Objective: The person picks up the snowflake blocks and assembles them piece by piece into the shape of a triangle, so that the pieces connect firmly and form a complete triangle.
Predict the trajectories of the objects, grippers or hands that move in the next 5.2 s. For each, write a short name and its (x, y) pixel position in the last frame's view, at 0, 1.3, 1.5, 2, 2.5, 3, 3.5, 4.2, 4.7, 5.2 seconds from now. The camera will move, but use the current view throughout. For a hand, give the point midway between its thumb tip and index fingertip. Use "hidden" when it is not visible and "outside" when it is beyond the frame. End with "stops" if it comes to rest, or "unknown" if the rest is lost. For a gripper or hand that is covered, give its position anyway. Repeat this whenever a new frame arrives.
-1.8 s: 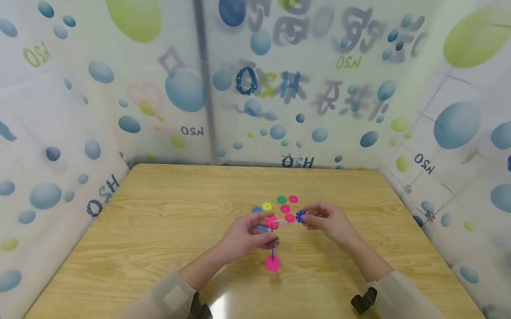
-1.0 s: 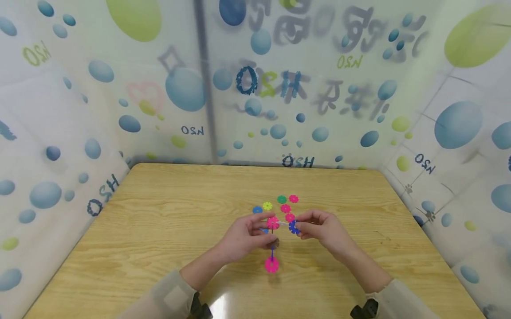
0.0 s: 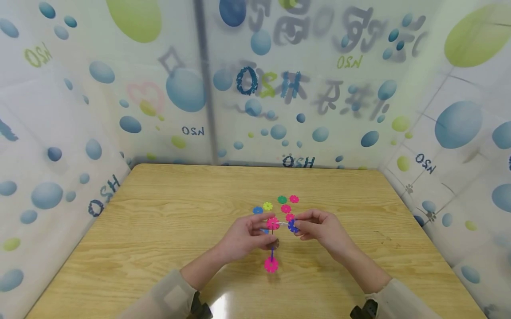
multicolored snowflake block assembly: (272, 243) (270, 239) (269, 239) (263, 239) stops
dark blue snowflake block: (294, 226) (288, 224) (287, 224) (280, 225) (277, 224) stops
right hand: (291, 222) (286, 220) (285, 221) (281, 224) (289, 215) (287, 219) (288, 221) (286, 225) stops

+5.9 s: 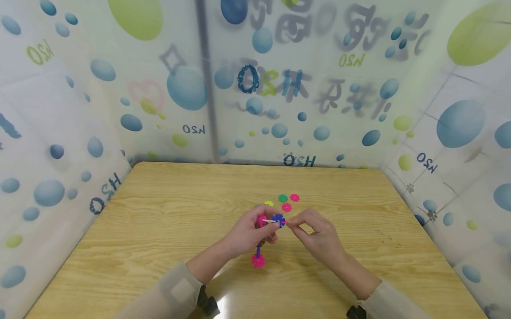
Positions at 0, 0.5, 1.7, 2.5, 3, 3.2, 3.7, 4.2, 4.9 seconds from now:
multicolored snowflake block assembly: (261, 239) (262, 237) (252, 239) (250, 238) (253, 238) stops
dark blue snowflake block: (279, 221) (281, 222) (266, 218) (265, 219) (269, 220) stops
pink snowflake block: (287, 222) (290, 223) (276, 219) (276, 220) (280, 222) stops
pink snowflake block: (287, 207) (287, 207) (287, 207) (289, 210) (292, 215) (293, 219) (292, 221) stops
right hand: (285, 226) (287, 226) (289, 212) (286, 210) (290, 215) (292, 219) (291, 221) stops

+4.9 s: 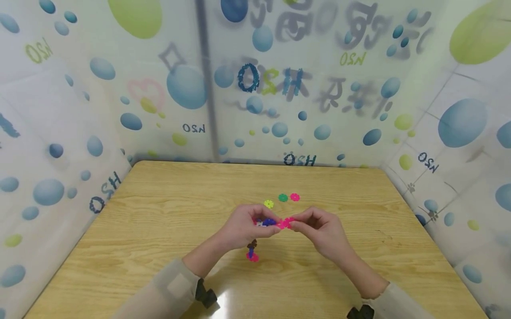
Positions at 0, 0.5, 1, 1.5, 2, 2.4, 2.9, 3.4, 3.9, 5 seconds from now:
pink snowflake block: (295, 198) (295, 198) (295, 198) (295, 198) (295, 198) (295, 198) (294, 197) (301, 210) (296, 214) (294, 220)
left hand: (276, 226) (278, 227) (274, 216) (267, 207) (280, 224) (277, 222) (274, 222) (275, 220) (278, 220) (278, 226)
right hand: (289, 223) (290, 224) (287, 220) (289, 219) (285, 219) (293, 201) (291, 194) (297, 210) (294, 215) (293, 221)

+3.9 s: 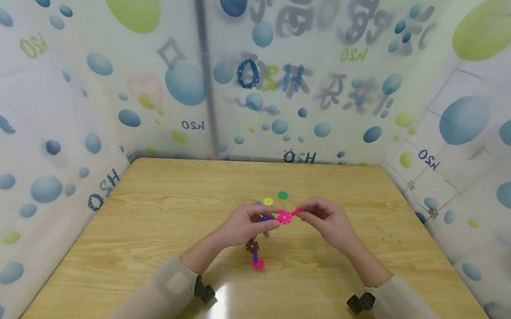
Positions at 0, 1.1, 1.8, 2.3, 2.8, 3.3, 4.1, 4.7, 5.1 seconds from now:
multicolored snowflake block assembly: (252, 244) (252, 244) (256, 230) (262, 214) (262, 217) (260, 217) (254, 218) stops
dark blue snowflake block: (266, 218) hidden (275, 212) (281, 203) (276, 220) (272, 224) (268, 226) stops
pink snowflake block: (276, 219) hidden (285, 212) (292, 204) (285, 218) (281, 224) (277, 228) stops
pink snowflake block: (284, 217) (285, 220) (295, 212) (301, 206) (294, 217) (291, 223) (287, 230) stops
pink snowflake block: (296, 213) (294, 219) (304, 210) (309, 207) (302, 216) (300, 225) (295, 233) stops
left hand: (277, 218) (278, 224) (265, 205) (268, 226) (269, 218) (264, 209) (255, 205) stops
right hand: (294, 213) (293, 219) (300, 210) (303, 205) (298, 212) (293, 219) (288, 226) (291, 212) (283, 194)

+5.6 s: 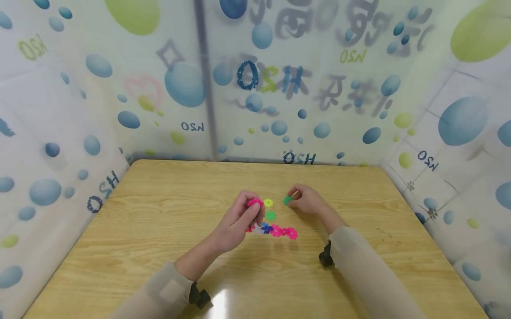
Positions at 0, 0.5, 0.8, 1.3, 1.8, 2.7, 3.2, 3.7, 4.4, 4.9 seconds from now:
multicolored snowflake block assembly: (254, 219) (259, 221) (263, 222) (264, 224) (265, 227) (264, 228) (259, 225) (251, 223) stops
dark blue snowflake block: (267, 229) (272, 232) (275, 233) (278, 237) (278, 236) (281, 237) (274, 238) (264, 237) stops
pink snowflake block: (276, 230) (281, 234) (283, 235) (286, 240) (288, 239) (289, 240) (281, 240) (273, 240) stops
pink snowflake block: (285, 232) (289, 235) (292, 236) (295, 241) (297, 238) (297, 240) (289, 242) (282, 242) (279, 243) (284, 243)
pink snowflake block: (292, 233) (297, 236) (299, 238) (303, 242) (305, 241) (304, 244) (296, 245) (289, 245) (286, 245) (291, 245)
teal green snowflake block: (288, 200) (289, 210) (284, 212) (279, 215) (277, 218) (273, 219) (274, 217) (264, 213) stops
light green snowflake block: (271, 215) (271, 215) (271, 215) (271, 215) (271, 215) (271, 215) (271, 215) (271, 215) (271, 215) (283, 213)
left hand: (255, 207) (260, 209) (265, 210) (265, 214) (261, 215) (259, 215) (270, 218) (261, 214) stops
right hand: (284, 200) (286, 207) (282, 209) (276, 212) (274, 215) (271, 215) (272, 213) (270, 208) (268, 215) (280, 212)

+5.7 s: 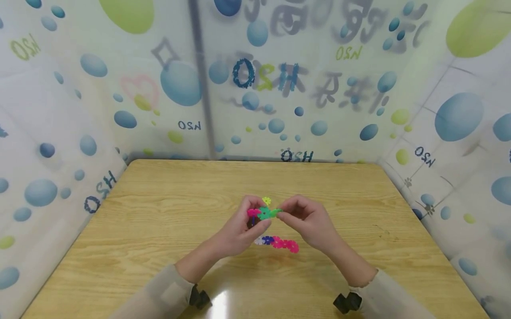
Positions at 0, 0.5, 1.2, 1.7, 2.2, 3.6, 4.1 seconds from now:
multicolored snowflake block assembly: (253, 222) (254, 223) (243, 218) (239, 219) (239, 219) (244, 221) (246, 222)
dark blue snowflake block: (268, 240) (270, 240) (259, 237) (254, 238) (255, 238) (260, 242) (261, 243)
pink snowflake block: (278, 242) (280, 242) (268, 240) (264, 241) (265, 241) (269, 245) (270, 246)
pink snowflake block: (286, 244) (289, 243) (277, 243) (273, 245) (274, 245) (278, 249) (278, 249)
pink snowflake block: (293, 246) (297, 246) (285, 245) (281, 248) (282, 248) (286, 252) (285, 252)
teal green snowflake block: (264, 214) (264, 214) (253, 209) (250, 211) (250, 211) (255, 213) (256, 214)
light green snowflake block: (275, 213) (274, 213) (264, 209) (262, 210) (262, 210) (267, 214) (268, 215)
light blue snowflake block: (262, 226) (262, 226) (262, 226) (262, 226) (266, 223) (280, 216) (278, 216)
right hand: (274, 213) (273, 216) (274, 206) (260, 220) (261, 221) (278, 213) (276, 213)

